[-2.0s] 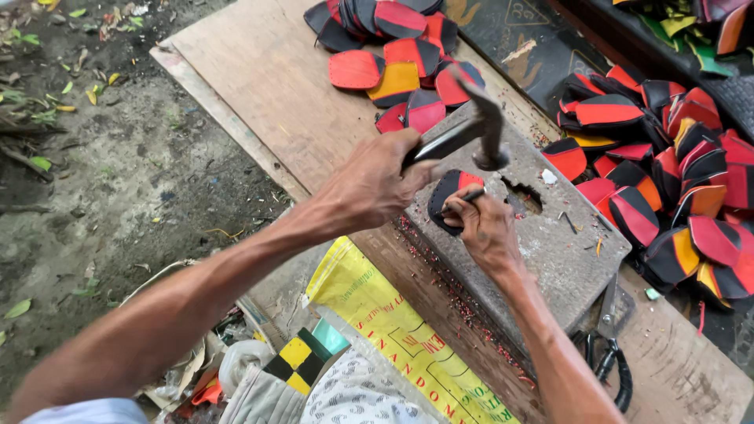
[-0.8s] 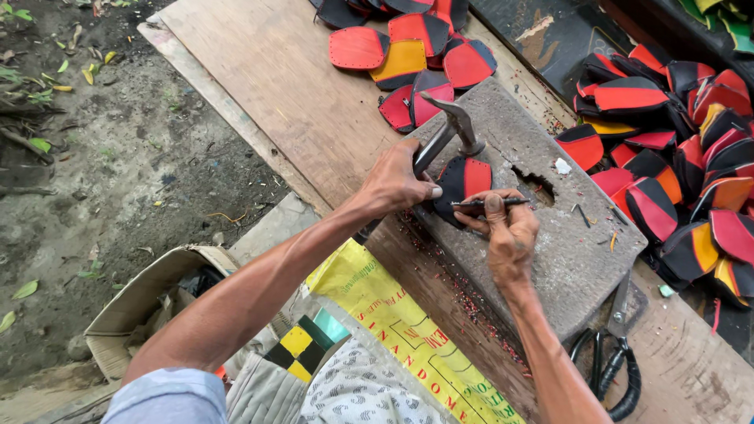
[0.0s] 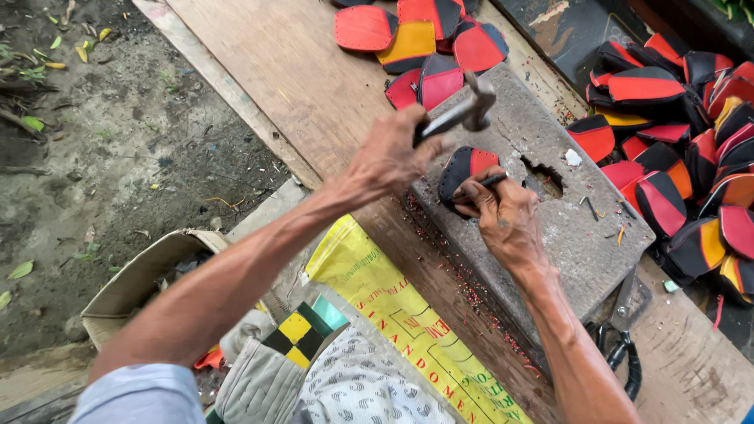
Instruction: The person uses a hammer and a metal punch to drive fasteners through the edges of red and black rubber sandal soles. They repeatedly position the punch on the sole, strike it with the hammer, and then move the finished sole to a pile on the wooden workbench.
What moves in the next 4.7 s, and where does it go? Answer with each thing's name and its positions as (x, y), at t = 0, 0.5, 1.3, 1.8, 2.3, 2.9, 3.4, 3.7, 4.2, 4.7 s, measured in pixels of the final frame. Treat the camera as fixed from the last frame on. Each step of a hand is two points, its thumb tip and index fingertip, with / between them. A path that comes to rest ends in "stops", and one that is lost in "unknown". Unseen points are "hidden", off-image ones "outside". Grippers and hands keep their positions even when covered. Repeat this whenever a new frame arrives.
metal hammer: (445, 121) (446, 96) (476, 149) (465, 148) (426, 171) (418, 175) (419, 166) (421, 164) (419, 165) (482, 106)
thin metal punch: (485, 183) (484, 177) (474, 178) (485, 184) (564, 176) (622, 172) (490, 197) (493, 186) (489, 187) (480, 184)
black sole with orange-red stripe: (467, 172) (465, 172) (455, 191) (457, 188) (479, 179) (479, 179) (472, 169) (472, 167) (471, 166) (466, 172)
left hand: (446, 142)/(425, 141) (444, 124)/(404, 127) (455, 170)/(434, 166) (453, 174)/(417, 165) (397, 194)/(397, 173) (400, 193)/(387, 183) (388, 184)/(388, 173) (385, 180)/(391, 171) (387, 184)/(389, 173) (451, 145)/(424, 145)
right hand: (469, 183)/(467, 194) (464, 181)/(463, 187) (461, 181)/(466, 181) (464, 178)/(470, 172) (554, 168)/(545, 173) (612, 165)/(609, 168) (473, 197)/(469, 193) (482, 184)/(474, 190) (476, 187)/(470, 192) (462, 185)/(467, 187)

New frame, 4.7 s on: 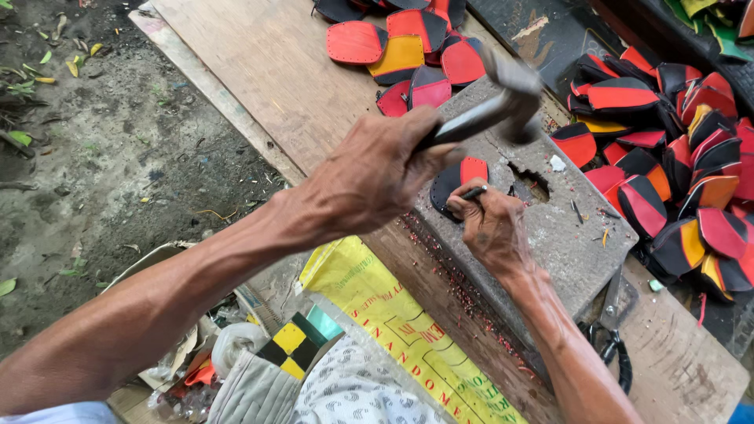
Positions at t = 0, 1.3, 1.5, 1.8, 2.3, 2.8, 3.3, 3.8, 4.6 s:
metal hammer: (471, 121) (412, 164) (402, 143) (418, 118) (523, 83) (440, 149) (414, 149) (432, 122) (495, 64)
thin metal punch: (470, 194) (489, 182) (474, 183) (472, 182) (463, 183) (471, 177) (477, 186) (471, 184) (469, 185)
black sole with orange-red stripe: (457, 183) (460, 175) (457, 173) (454, 176) (459, 173) (454, 179) (454, 177) (455, 175) (477, 171)
left hand: (444, 158)/(418, 157) (382, 177)/(378, 169) (392, 162)/(366, 171) (406, 145)/(376, 145) (480, 133)/(447, 129) (417, 180)/(401, 177) (397, 165)/(382, 159) (425, 150)/(395, 139) (508, 126)/(490, 100)
right hand: (454, 195)/(458, 197) (476, 179)/(473, 186) (462, 183)/(461, 188) (459, 183)/(457, 187) (448, 183)/(453, 187) (456, 180)/(463, 182) (463, 188)/(461, 192) (458, 185)/(461, 189) (460, 186)/(459, 185)

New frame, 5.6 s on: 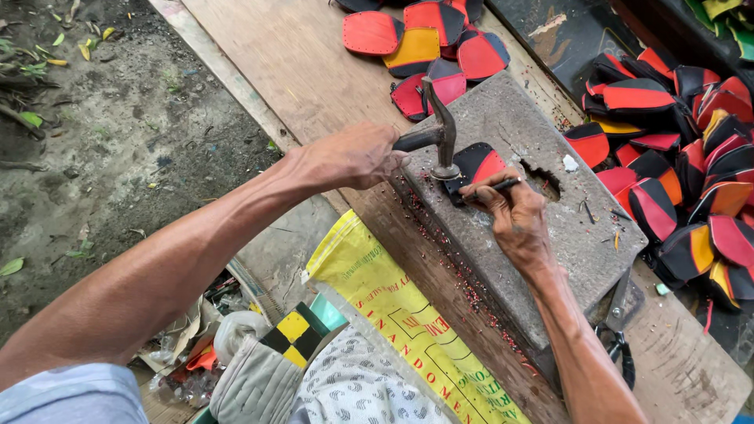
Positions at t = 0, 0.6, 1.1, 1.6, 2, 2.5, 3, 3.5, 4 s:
metal hammer: (419, 139) (422, 145) (490, 136) (462, 160) (445, 192) (440, 196) (440, 196) (446, 187) (368, 124)
thin metal punch: (495, 187) (487, 189) (483, 192) (477, 196) (536, 205) (609, 216) (673, 243) (728, 241) (753, 251)
black sole with orange-red stripe: (474, 168) (477, 170) (474, 174) (460, 192) (535, 184) (535, 225) (466, 53) (447, 8) (447, 8)
crimson and black sole: (653, 208) (653, 208) (653, 208) (653, 208) (653, 208) (653, 208) (653, 208) (667, 240) (687, 237)
left hand: (403, 159)/(377, 160) (407, 162)/(386, 159) (478, 150)/(452, 145) (438, 171)/(417, 166) (430, 192)/(450, 172) (568, 198)/(581, 182) (527, 130)/(518, 126) (432, 181)/(455, 170) (361, 132)/(374, 110)
right hand: (483, 188)/(481, 191) (469, 189)/(473, 190) (468, 190)/(470, 191) (466, 198)/(470, 191) (608, 171)/(584, 162) (615, 196)/(597, 192) (685, 227)/(674, 221) (684, 242)/(721, 239) (727, 238)/(742, 244)

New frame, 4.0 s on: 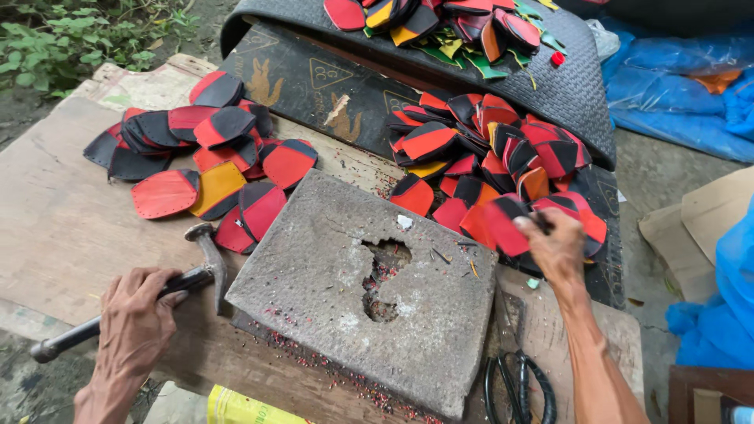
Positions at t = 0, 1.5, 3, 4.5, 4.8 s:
metal hammer: (177, 284) (134, 308) stops
thin metal punch: (541, 221) (418, 214) (413, 264) (322, 325) (322, 323)
crimson and black sole: (503, 225) (334, 290) (308, 302) (324, 295) (327, 287)
left hand: (175, 293)/(177, 267) (335, 275)/(338, 268) (289, 291)/(268, 255) (282, 302)/(283, 295) (287, 281)/(289, 276)
right hand: (522, 219)/(533, 219) (425, 207)/(426, 203) (397, 274)/(407, 257) (318, 332)/(320, 328) (323, 329)/(319, 320)

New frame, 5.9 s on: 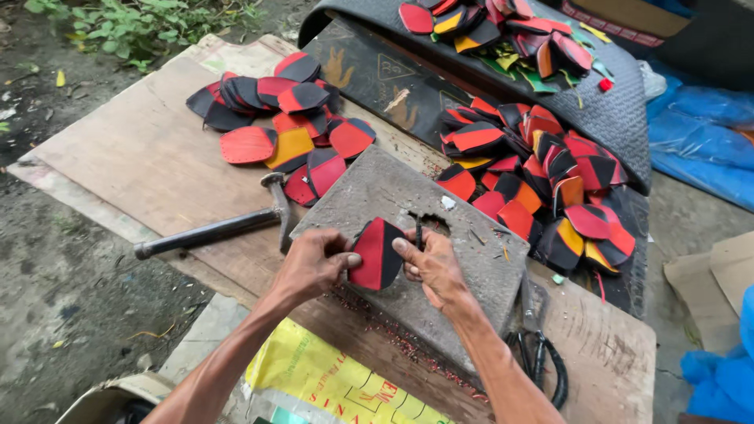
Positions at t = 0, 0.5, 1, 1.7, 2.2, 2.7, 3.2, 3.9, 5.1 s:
metal hammer: (224, 230) (224, 230) (224, 230) (224, 230) (224, 230) (224, 230) (227, 223) (311, 237) (304, 241)
thin metal punch: (418, 234) (410, 247) (412, 240) (422, 242) (404, 248) (377, 256) (372, 251) (360, 252) (375, 248)
left hand: (360, 258)/(351, 260) (357, 261)/(349, 264) (353, 266)/(353, 249) (348, 261)/(354, 244) (352, 263)/(355, 243) (337, 239)/(346, 228) (258, 222)/(248, 209) (333, 242)/(307, 237) (320, 252)/(293, 251)
right hand: (397, 243)/(398, 241) (383, 271)/(390, 257) (380, 261)/(389, 247) (418, 235)/(413, 241) (394, 249)/(397, 241) (368, 250)/(371, 254) (363, 249)/(364, 253) (348, 257)/(354, 254) (362, 248)/(367, 251)

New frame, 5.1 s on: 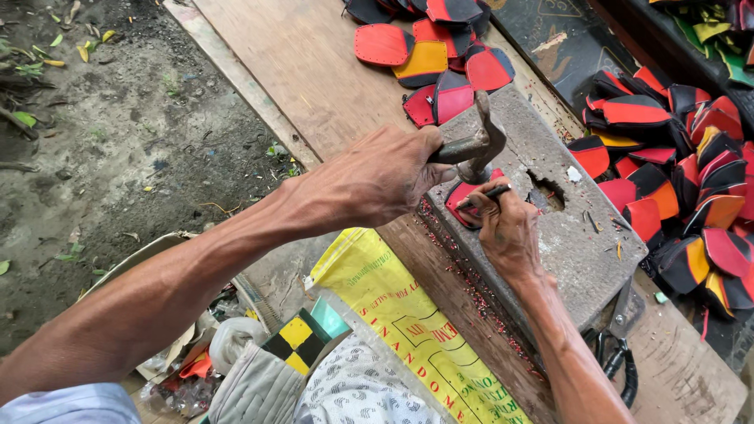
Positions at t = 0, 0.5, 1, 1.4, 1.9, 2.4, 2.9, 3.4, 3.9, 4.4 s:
metal hammer: (459, 151) (493, 162) (513, 149) (476, 159) (587, 105) (471, 172) (462, 173) (452, 150) (496, 179) (521, 178)
thin metal punch: (487, 196) (482, 189) (487, 194) (492, 198) (483, 201) (502, 202) (498, 210) (496, 209) (482, 209) (487, 209)
crimson and black sole: (471, 198) (464, 210) (472, 207) (467, 202) (478, 209) (472, 201) (482, 195) (476, 197) (467, 216) (470, 219)
left hand: (455, 174)/(420, 166) (471, 184)/(447, 180) (506, 172)/(481, 162) (467, 181)/(436, 173) (551, 153)/(527, 131) (441, 197)/(423, 194) (433, 189)/(420, 187) (446, 169)/(411, 169) (484, 195)/(456, 186) (499, 190)/(476, 174)
right hand: (473, 191)/(475, 196) (466, 195)/(474, 197) (473, 199)/(470, 188) (479, 200)/(479, 184) (474, 199)/(473, 196) (488, 203)/(487, 208) (489, 210)/(486, 214) (486, 205)/(482, 210) (478, 206)/(475, 202) (480, 209)/(482, 204)

